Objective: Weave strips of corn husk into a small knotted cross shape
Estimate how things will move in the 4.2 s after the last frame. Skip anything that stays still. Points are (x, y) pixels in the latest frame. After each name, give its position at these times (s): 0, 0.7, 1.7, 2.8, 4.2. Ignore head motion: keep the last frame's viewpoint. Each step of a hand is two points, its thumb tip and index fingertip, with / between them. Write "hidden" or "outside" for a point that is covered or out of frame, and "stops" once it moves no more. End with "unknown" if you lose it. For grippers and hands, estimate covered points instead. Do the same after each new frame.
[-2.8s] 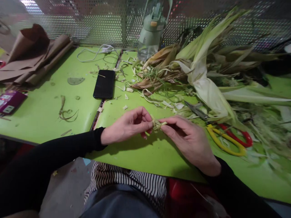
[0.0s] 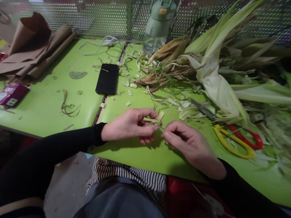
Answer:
small knotted corn husk cross: (157, 122) (161, 127) (159, 128) (163, 130) (164, 140)
left hand: (163, 132)/(160, 124) (169, 137)/(161, 133) (162, 130)/(156, 133) (160, 132)/(154, 135) (163, 135)/(156, 137)
right hand: (160, 131)/(165, 139) (161, 124)/(159, 120) (163, 129)/(159, 129) (164, 121)/(164, 123) (159, 125)/(166, 136)

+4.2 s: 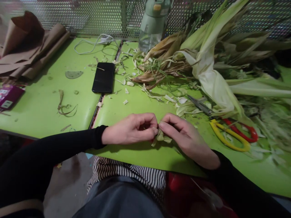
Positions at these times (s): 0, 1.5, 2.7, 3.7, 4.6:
small knotted corn husk cross: (161, 136) (161, 132) (159, 132) (158, 130) (156, 121)
left hand: (159, 131)/(152, 133) (164, 129)/(161, 126) (162, 130)/(163, 128) (154, 137)/(160, 128) (157, 123)/(158, 116)
right hand: (155, 121)/(163, 132) (161, 116)/(169, 131) (164, 124)/(173, 138) (156, 142)/(168, 156) (163, 120)/(164, 121)

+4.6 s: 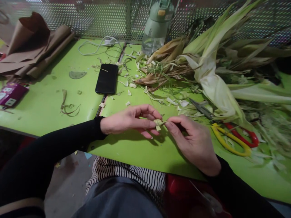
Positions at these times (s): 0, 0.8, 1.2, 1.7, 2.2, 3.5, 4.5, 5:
small knotted corn husk cross: (159, 124) (159, 132) (158, 127) (158, 125) (158, 127) (160, 115) (167, 130) (158, 119)
left hand: (160, 125)/(161, 118) (152, 133)/(160, 130) (155, 129)/(161, 124) (159, 130)/(160, 119) (161, 134)/(158, 128) (164, 121)/(161, 112) (166, 131)/(169, 123) (162, 126)/(163, 116)
right hand: (165, 122)/(167, 124) (160, 136)/(167, 149) (155, 133)/(162, 143) (158, 130)/(162, 142) (158, 131)/(161, 145) (153, 126)/(151, 139) (153, 139)/(157, 152) (176, 121)/(173, 132)

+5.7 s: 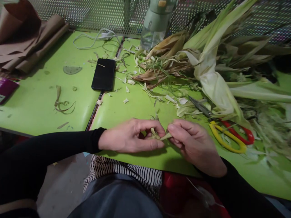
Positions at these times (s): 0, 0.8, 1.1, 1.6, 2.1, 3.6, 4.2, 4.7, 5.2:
small knotted corn husk cross: (159, 137) (162, 133) (164, 136) (160, 118) (156, 116) (158, 127) (157, 133) (159, 117) (158, 127)
left hand: (167, 147)/(161, 141) (166, 142)/(161, 134) (168, 141)/(164, 135) (159, 121)/(152, 117) (156, 119)/(158, 102) (158, 129)/(155, 121) (155, 135)/(156, 131) (163, 117)/(160, 114) (162, 131)/(170, 117)
right hand: (165, 122)/(178, 140) (160, 134)/(170, 152) (162, 136)/(175, 156) (177, 110)/(173, 115) (155, 124)/(158, 124) (158, 137)/(162, 148) (153, 144)/(155, 152) (165, 120)/(163, 124) (160, 128)/(168, 141)

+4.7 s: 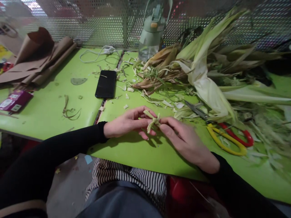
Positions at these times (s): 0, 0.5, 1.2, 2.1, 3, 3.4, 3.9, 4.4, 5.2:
small knotted corn husk cross: (155, 121) (154, 130) (150, 139) (154, 121) (153, 125) (151, 131) (154, 125) (153, 125) (149, 125)
left hand: (157, 121)/(155, 118) (156, 133)/(164, 121) (161, 137)/(160, 142) (155, 122)/(156, 118) (157, 127)/(155, 124) (154, 140)/(151, 134) (148, 127)/(155, 124) (157, 126)/(151, 131) (157, 130)/(150, 128)
right hand: (160, 123)/(160, 128) (156, 131)/(164, 143) unknown

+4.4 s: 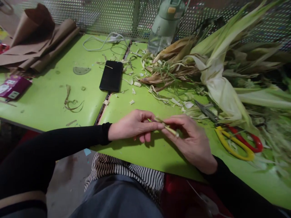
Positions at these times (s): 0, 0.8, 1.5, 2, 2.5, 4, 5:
small knotted corn husk cross: (163, 125) (160, 125) (140, 101) hidden hidden hidden hidden
pale corn husk leaf: hidden hidden hidden hidden (196, 81) (168, 98) (165, 108)
left hand: (168, 126)/(159, 130) (170, 131)/(159, 127) (138, 104)/(142, 99) (154, 108)/(162, 102) (221, 68)/(210, 80) (168, 65)/(166, 67) (155, 66)/(156, 67)
right hand: (164, 126)/(164, 123) (167, 137)/(163, 124) (226, 128)/(217, 127) (197, 112)/(197, 116) (228, 88)/(222, 86) (178, 102)/(181, 113) (164, 79)/(158, 77)

